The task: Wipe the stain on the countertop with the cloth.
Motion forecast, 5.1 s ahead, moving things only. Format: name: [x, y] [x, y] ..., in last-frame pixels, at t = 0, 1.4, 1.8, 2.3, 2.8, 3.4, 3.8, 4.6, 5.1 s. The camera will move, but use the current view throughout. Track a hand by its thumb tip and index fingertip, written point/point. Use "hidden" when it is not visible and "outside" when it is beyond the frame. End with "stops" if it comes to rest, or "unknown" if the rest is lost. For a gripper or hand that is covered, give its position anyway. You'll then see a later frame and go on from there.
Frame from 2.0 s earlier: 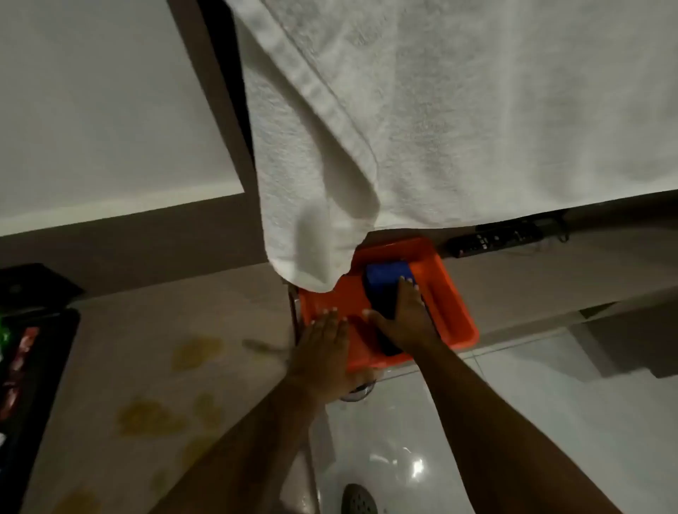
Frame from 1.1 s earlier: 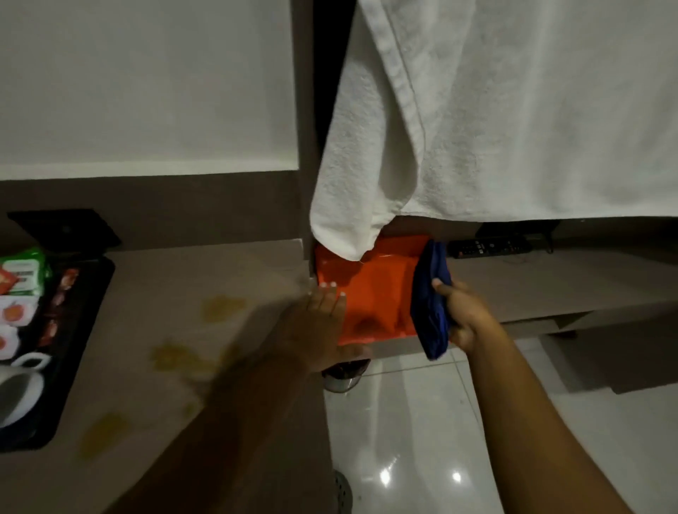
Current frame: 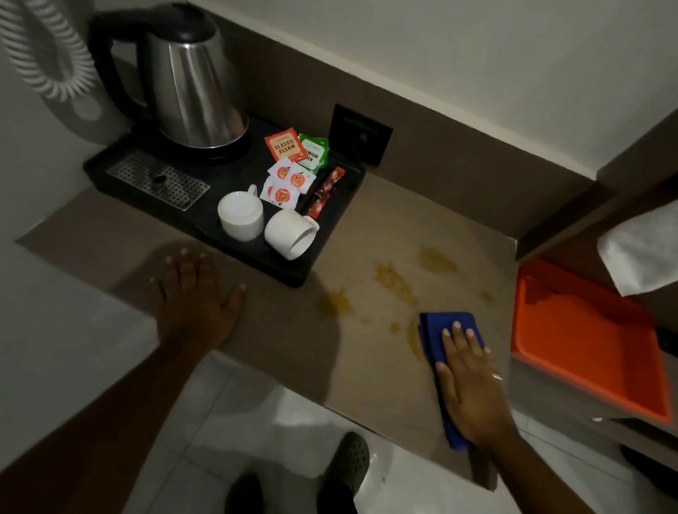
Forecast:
folded blue cloth: [458, 375] [432, 232] [455, 245] [417, 255] [428, 249] [400, 287] [419, 284] [419, 307] [426, 353]
left hand: [240, 287]/[202, 260] [240, 274]/[195, 248] stops
right hand: [440, 361]/[447, 329] [426, 214]/[452, 214] [442, 235]/[448, 217] [405, 249]/[403, 225] [411, 237]/[422, 220] [379, 277]/[391, 252] [402, 271]/[417, 252] [409, 299]/[409, 272] [414, 350]/[420, 315]

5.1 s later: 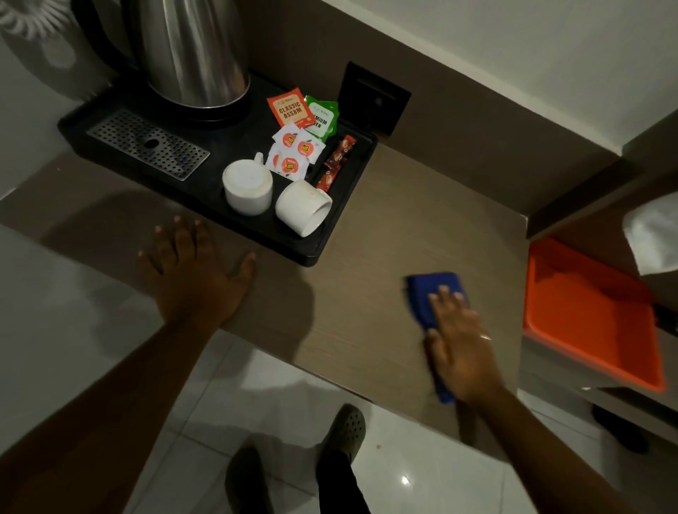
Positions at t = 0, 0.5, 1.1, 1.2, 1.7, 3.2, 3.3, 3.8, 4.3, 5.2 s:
folded blue cloth: [444, 333] [347, 303] [464, 322] [411, 316] [450, 291] [422, 198] [398, 193] [427, 228] [473, 368] [606, 351]
left hand: [249, 256]/[195, 228] [251, 257]/[197, 230] [248, 257]/[193, 230] [248, 257]/[193, 229] [250, 255]/[195, 226] [249, 257]/[195, 230] [250, 258]/[196, 230] [250, 256]/[195, 225] [252, 259]/[197, 229] [501, 362]/[490, 291]
right hand: [433, 331]/[437, 295] [324, 286]/[357, 265] [446, 304]/[476, 293] [389, 304]/[411, 279] [428, 280]/[453, 262] [404, 187]/[428, 176] [376, 185]/[393, 167] [408, 220]/[430, 204] [454, 356]/[480, 334] unknown

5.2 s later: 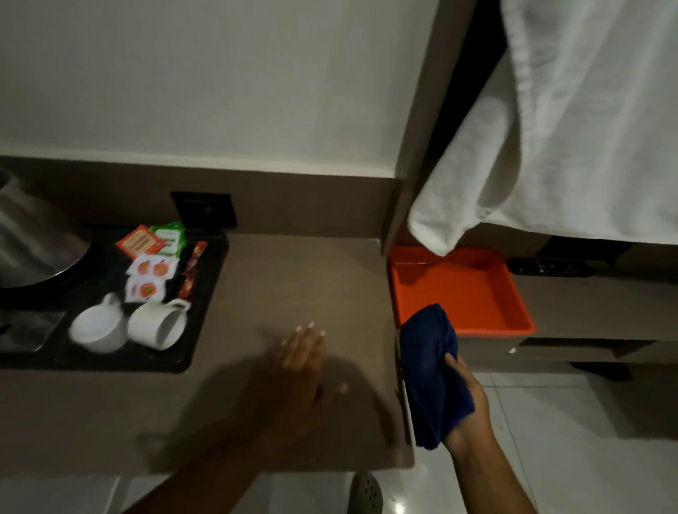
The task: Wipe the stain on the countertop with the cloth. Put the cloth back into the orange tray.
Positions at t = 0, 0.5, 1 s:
folded blue cloth: [463, 322] [511, 291] [467, 295]
left hand: [347, 381]/[326, 324] [456, 337]/[427, 293] [457, 340]/[425, 291]

